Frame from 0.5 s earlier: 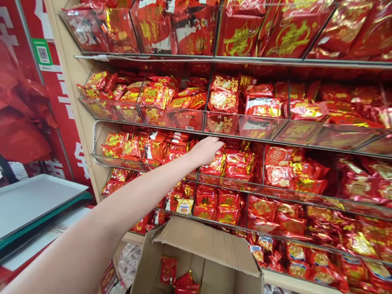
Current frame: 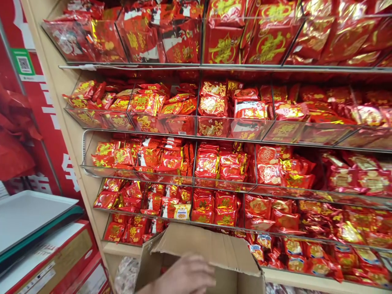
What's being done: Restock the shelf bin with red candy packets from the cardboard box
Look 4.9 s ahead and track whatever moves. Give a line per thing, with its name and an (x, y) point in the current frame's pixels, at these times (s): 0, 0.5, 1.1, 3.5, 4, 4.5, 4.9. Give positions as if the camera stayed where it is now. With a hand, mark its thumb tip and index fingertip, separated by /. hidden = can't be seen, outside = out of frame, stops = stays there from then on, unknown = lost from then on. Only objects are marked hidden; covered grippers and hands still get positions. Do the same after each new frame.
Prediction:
bunch of red candy packets: (197, 285) (206, 276) (216, 248) hidden hidden outside (202, 250)
left hand: (206, 293)/(223, 290) (204, 265)/(202, 245) (212, 251)/(209, 228) unknown

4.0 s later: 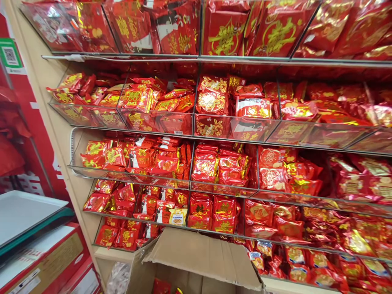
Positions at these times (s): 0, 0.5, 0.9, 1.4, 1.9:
bunch of red candy packets: hidden outside (198, 265) (197, 261) (193, 265)

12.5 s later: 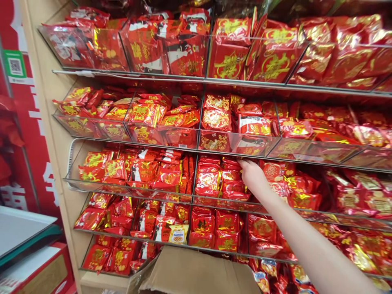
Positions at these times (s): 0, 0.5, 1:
right hand: (245, 166)/(237, 160) (240, 163)/(234, 156) (241, 260)/(237, 243)

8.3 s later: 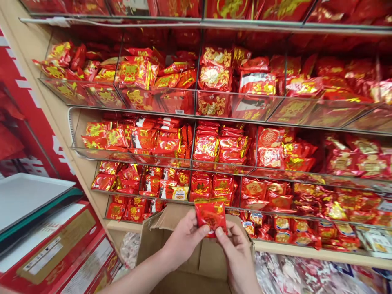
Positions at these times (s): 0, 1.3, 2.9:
red and gold candy packets: (211, 217) (227, 148) (228, 149)
left hand: (213, 227)/(212, 214) (230, 150)/(232, 139) (152, 247)/(149, 242)
right hand: (219, 233)/(217, 226) (232, 152)/(235, 143) (246, 282)/(246, 272)

